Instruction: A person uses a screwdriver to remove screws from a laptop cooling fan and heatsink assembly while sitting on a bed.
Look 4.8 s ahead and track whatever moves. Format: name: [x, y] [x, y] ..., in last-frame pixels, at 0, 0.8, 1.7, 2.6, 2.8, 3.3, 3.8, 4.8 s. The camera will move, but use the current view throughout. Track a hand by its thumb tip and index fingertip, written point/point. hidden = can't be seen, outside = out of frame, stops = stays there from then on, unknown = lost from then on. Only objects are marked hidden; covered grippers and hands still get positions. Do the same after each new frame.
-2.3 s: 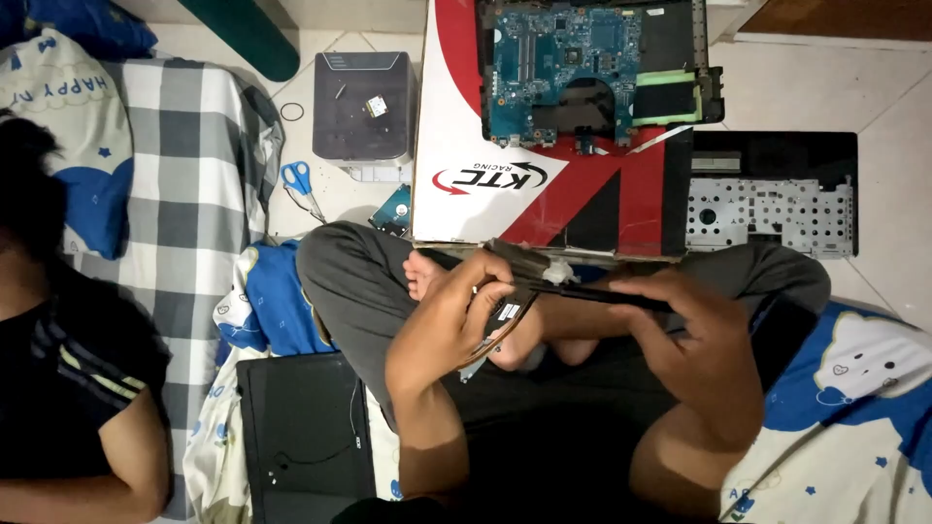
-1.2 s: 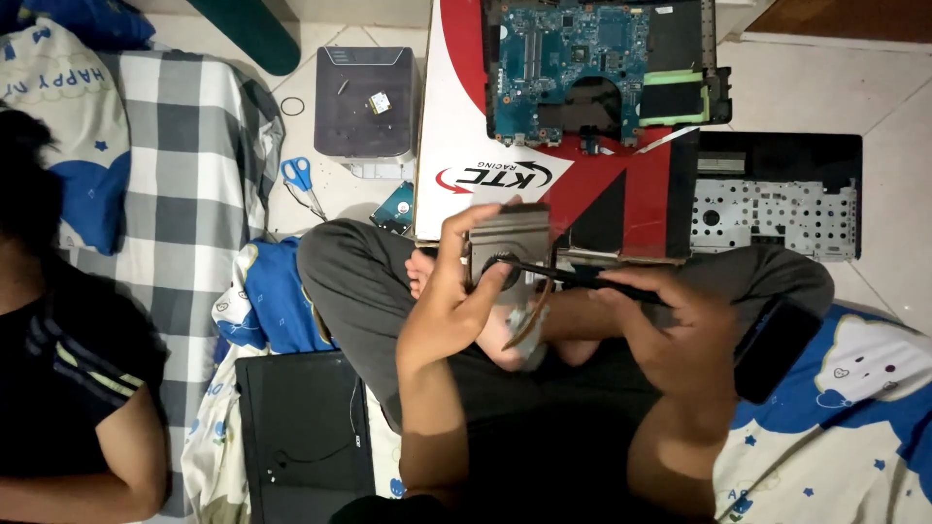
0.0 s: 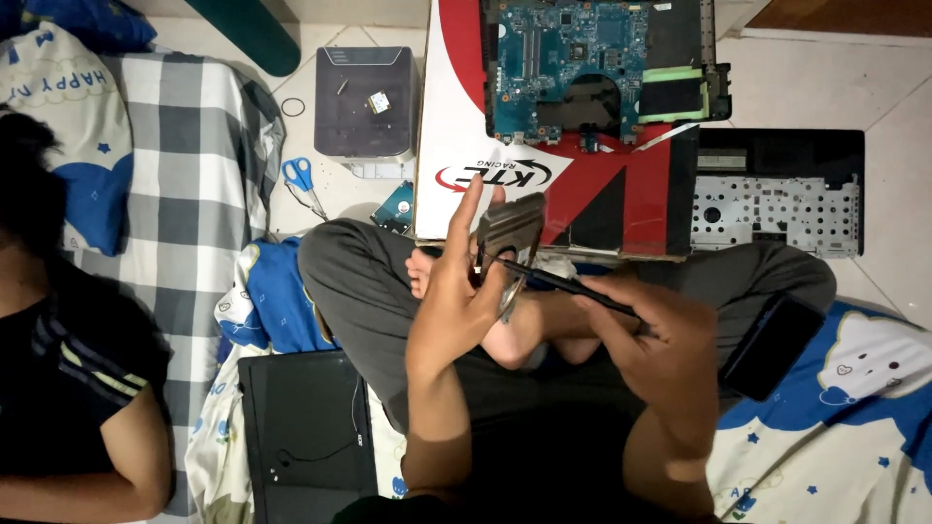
laptop cooling fan and heatsink assembly: [508, 247] [498, 218] [494, 218] [484, 213] stops
black screwdriver: [577, 288] [566, 282] [562, 279] [550, 277] [550, 281] [552, 278] [549, 275] [549, 287]
left hand: [500, 264]/[478, 177] [505, 229]/[510, 198] [497, 233]/[498, 199] [496, 235]/[486, 192] [497, 232]/[487, 188] [498, 230]/[488, 186] [499, 232]/[489, 187] [496, 238]/[487, 192]
right hand: [584, 298]/[585, 279] [576, 298]/[583, 276] [583, 289]/[582, 277] [577, 289]/[575, 272] [566, 299]/[572, 279] [564, 292]/[570, 277] [563, 285]/[567, 278] [564, 297]/[566, 283]

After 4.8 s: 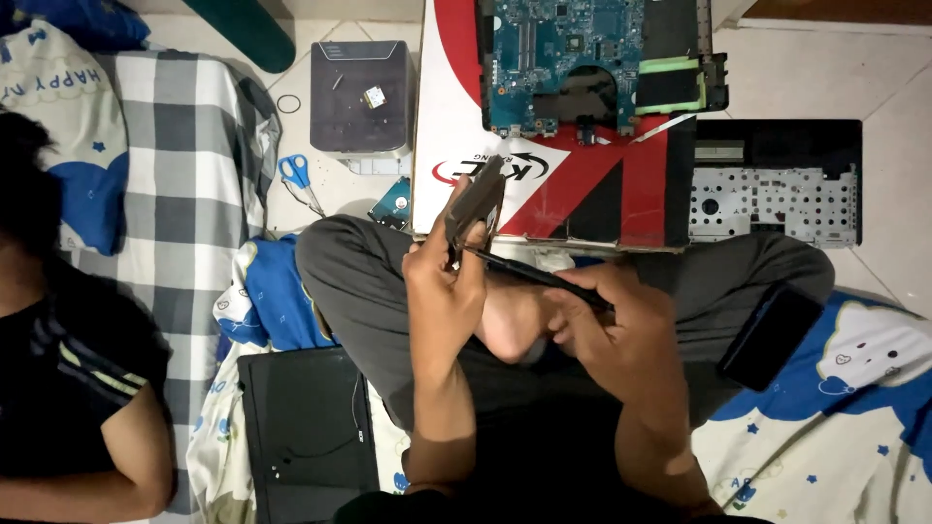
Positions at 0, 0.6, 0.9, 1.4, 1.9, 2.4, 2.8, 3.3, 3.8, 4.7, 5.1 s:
laptop cooling fan and heatsink assembly: [476, 207] [475, 206] [477, 208] [516, 234] [526, 253] [524, 255] [528, 249] [522, 247] [521, 259] [546, 283] [548, 286]
black screwdriver: [543, 278] [542, 279] [542, 281] [575, 288] [597, 294] [623, 276] [574, 291] [550, 275] [545, 289] [569, 277] [567, 285]
left hand: [489, 230]/[480, 183] [493, 231]/[484, 184] [491, 240]/[483, 193] [503, 247]/[503, 188] [514, 249]/[517, 215] [510, 247]/[512, 210] [520, 257]/[526, 210] [519, 261]/[536, 207] [526, 265]/[538, 206] [556, 279]/[563, 218] [552, 284]/[565, 222]
right hand: [559, 288]/[560, 274] [552, 286]/[552, 271] [568, 287]/[558, 281] [581, 305]/[583, 277] [590, 298]/[602, 286] [651, 270]/[642, 268] [540, 274]/[529, 263] [519, 259]/[514, 249] [536, 257]/[529, 254] [555, 264]/[551, 263] [553, 267]/[556, 266]

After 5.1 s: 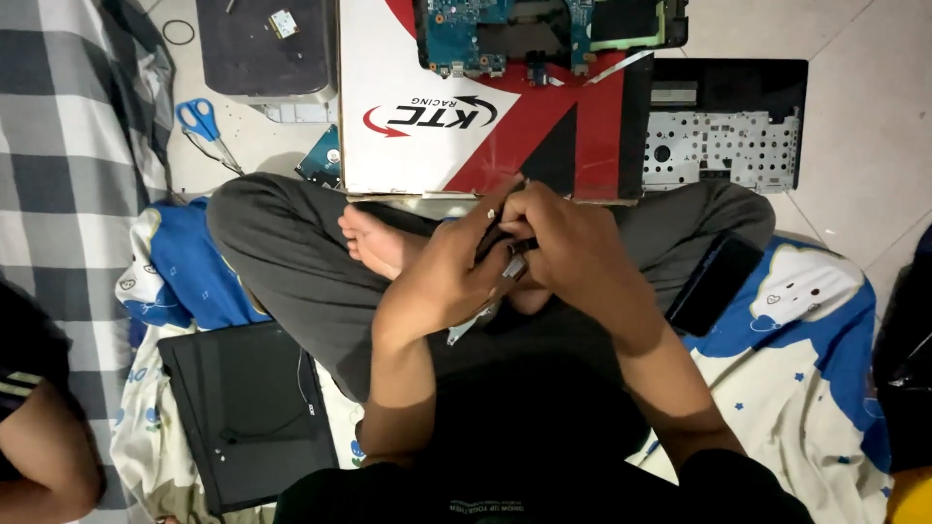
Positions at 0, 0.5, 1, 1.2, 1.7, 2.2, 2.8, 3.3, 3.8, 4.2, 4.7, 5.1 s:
laptop cooling fan and heatsink assembly: [502, 249] [497, 253] [508, 243] [514, 234] [510, 233] [516, 234] [500, 241] [500, 236] [435, 196] [493, 227] [490, 240] [493, 247]
black screwdriver: [523, 246] [521, 254] [532, 255] [539, 242] [554, 226] [554, 230] [514, 256] [533, 248] [597, 160] [546, 202] [531, 223] [525, 235]
left hand: [507, 246]/[520, 175] [503, 247]/[522, 175] [516, 242]/[522, 162] [528, 246]/[526, 160] [519, 250]/[526, 167] [532, 263]/[521, 167] [501, 257]/[515, 181] [507, 244]/[522, 172] [424, 176]/[410, 109] [497, 205]/[506, 188] [500, 221]/[505, 215] [501, 225]/[508, 218]
right hand: [508, 226]/[511, 226] [496, 231]/[503, 231] [498, 230]/[500, 226] [519, 220]/[522, 213] [546, 222]/[538, 202] [551, 242]/[538, 201] [491, 245]/[499, 242] [511, 250]/[518, 235] [576, 156]/[572, 154] [525, 204]/[520, 202] [522, 226]/[515, 210] [516, 241]/[513, 220]

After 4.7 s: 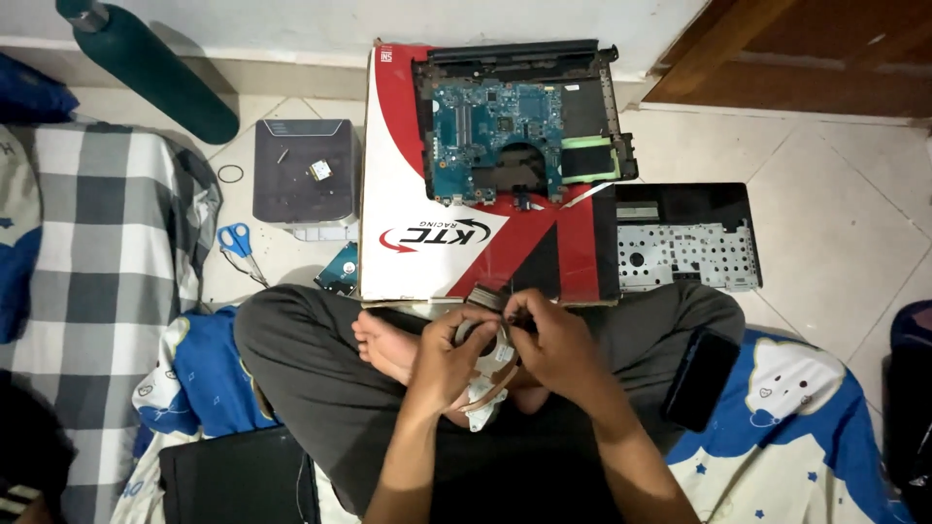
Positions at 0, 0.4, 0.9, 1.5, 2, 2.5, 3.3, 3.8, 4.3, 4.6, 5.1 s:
laptop cooling fan and heatsink assembly: [486, 339] [489, 345] [489, 352] [490, 350] [483, 345] [459, 350] [467, 344] [458, 345] [442, 341] stops
black screwdriver: [521, 323] [517, 334] [513, 345] [520, 347] [640, 342] [572, 356] [563, 365] [559, 350] [544, 352] [517, 348] [520, 361]
left hand: [494, 322]/[498, 316] [495, 325]/[501, 319] [494, 334]/[500, 335] [498, 337]/[504, 337] [478, 339]/[486, 336] [439, 336]/[440, 337] [458, 333]/[458, 336] [452, 341]/[451, 340] [432, 338]/[434, 336] [432, 337]/[436, 336] [440, 337]/[445, 335]
right hand: [513, 326]/[507, 312] [509, 339]/[505, 321] [513, 348]/[509, 341] [513, 352]/[510, 333] [631, 343]/[571, 335] [588, 359]/[553, 362] [554, 371]/[548, 359] [551, 363]/[555, 347] [527, 357]/[541, 343] [519, 358]/[528, 346] [520, 359]/[517, 342]

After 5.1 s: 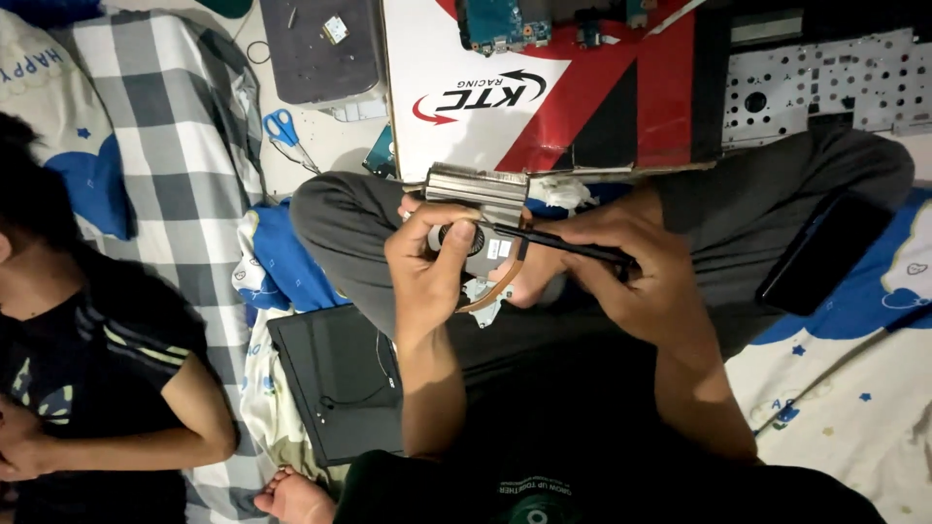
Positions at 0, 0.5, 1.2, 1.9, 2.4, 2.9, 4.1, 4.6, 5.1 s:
laptop cooling fan and heatsink assembly: [478, 229] [477, 227] [413, 201] [424, 209] [437, 214] [449, 221] [447, 221] [442, 224] [438, 225]
black screwdriver: [562, 245] [559, 234] [570, 259] [569, 259] [565, 259] [567, 264] [565, 240] [565, 239] [568, 248]
left hand: [471, 219]/[477, 216] [467, 219]/[474, 198] [423, 211]/[391, 185] [469, 230]/[420, 194] [469, 229]/[467, 211] [475, 237]/[443, 209] [473, 239]/[420, 206] [471, 241]/[432, 211] [474, 239]/[440, 213]
right hand: [563, 243]/[558, 222] [571, 241]/[565, 223] [577, 263]/[570, 243] [569, 266]/[565, 246] [564, 266]/[559, 250] [568, 270]/[562, 252] [585, 254]/[595, 233] [593, 249]/[599, 229] [583, 264]/[598, 241]

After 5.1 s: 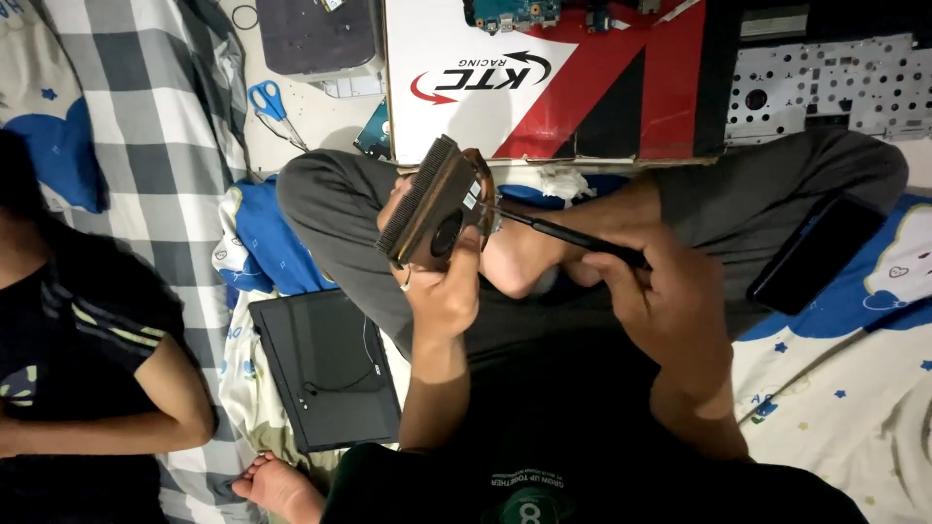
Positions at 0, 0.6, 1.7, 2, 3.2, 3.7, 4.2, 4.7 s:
black screwdriver: [574, 237] [567, 236] [565, 236] [561, 236] stops
left hand: [475, 224]/[442, 196] [474, 216]/[445, 187] [471, 223]/[428, 185] [468, 222]/[422, 186] [465, 214]/[420, 175] [461, 216]/[423, 178] [466, 216]/[436, 184] [451, 214]/[419, 179]
right hand: [588, 255]/[605, 231] [584, 246]/[598, 236] [570, 245]/[592, 239] [574, 253]/[589, 239] [568, 236]/[576, 224] [579, 230]/[583, 229] [555, 238]/[568, 238] [562, 233]/[570, 229]

